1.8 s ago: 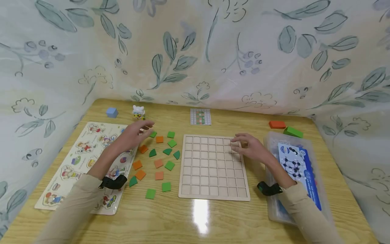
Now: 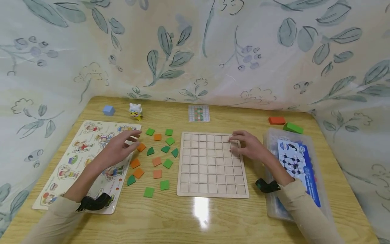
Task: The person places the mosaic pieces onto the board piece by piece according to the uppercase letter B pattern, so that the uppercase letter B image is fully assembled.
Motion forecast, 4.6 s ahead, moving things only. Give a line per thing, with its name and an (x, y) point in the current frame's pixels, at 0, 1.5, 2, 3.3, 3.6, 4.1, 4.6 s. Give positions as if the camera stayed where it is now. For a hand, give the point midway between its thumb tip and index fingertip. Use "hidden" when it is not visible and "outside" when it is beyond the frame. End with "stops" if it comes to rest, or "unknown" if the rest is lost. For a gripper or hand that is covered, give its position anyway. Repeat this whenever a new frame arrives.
orange square tile: (141, 147) (143, 148) (146, 140) (187, 145) (199, 144) (203, 143) (203, 144)
left hand: (141, 138) (148, 152) (149, 143) (190, 149) (204, 146) (207, 147) (208, 148)

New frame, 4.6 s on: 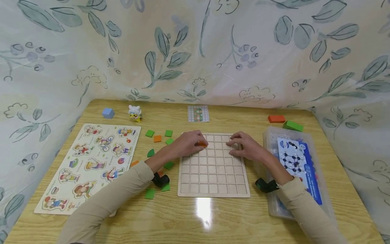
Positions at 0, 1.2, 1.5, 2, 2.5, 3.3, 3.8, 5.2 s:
light green square tile: (150, 134) (150, 134) (150, 134) (150, 134) (150, 134) (150, 133) (150, 134) (161, 133)
left hand: (207, 148) (157, 153) (149, 153) (148, 135) (151, 132) (152, 134) (152, 135) (163, 136)

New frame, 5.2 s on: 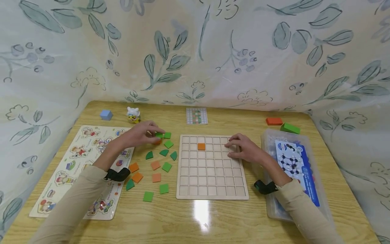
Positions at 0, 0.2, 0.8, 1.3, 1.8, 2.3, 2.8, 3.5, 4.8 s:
light green square tile: (160, 135) (163, 136) (169, 139) (193, 141) (208, 144) stops
left hand: (162, 138) (164, 139) (172, 142) (196, 144) (213, 148) (214, 147) (215, 148) (214, 150) (145, 169)

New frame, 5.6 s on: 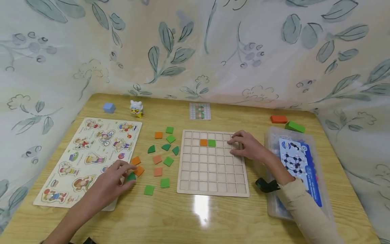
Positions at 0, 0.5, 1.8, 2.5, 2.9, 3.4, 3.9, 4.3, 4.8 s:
dark green quarter-circle tile: (131, 178) (131, 181) (132, 179) (137, 172) (148, 167) (165, 157) (201, 146) (218, 143) (220, 142)
left hand: (137, 178) (136, 183) (138, 182) (144, 173) (155, 169) (172, 160) (205, 150) (224, 146) (226, 146)

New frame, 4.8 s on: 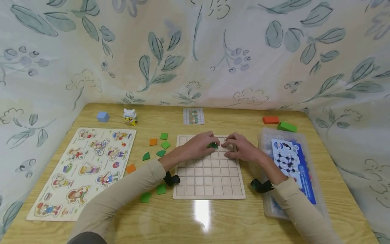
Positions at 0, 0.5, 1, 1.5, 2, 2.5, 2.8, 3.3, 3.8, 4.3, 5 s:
left hand: (219, 149) (218, 151) (218, 151) (218, 151) (218, 151) (215, 154) (189, 160) (141, 170) (151, 188) (150, 196) (148, 198)

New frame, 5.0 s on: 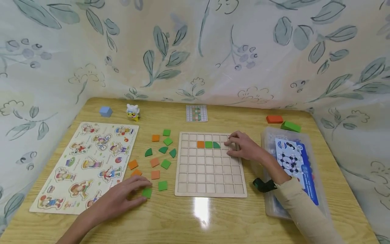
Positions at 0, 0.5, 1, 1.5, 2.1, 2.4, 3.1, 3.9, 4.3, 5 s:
light green square tile: (147, 192) (148, 196) (154, 192) (175, 168) (197, 150) (199, 151) stops
left hand: (150, 194) (153, 199) (158, 195) (181, 171) (203, 154) (204, 155) (205, 155) (196, 161) (150, 162) (131, 170)

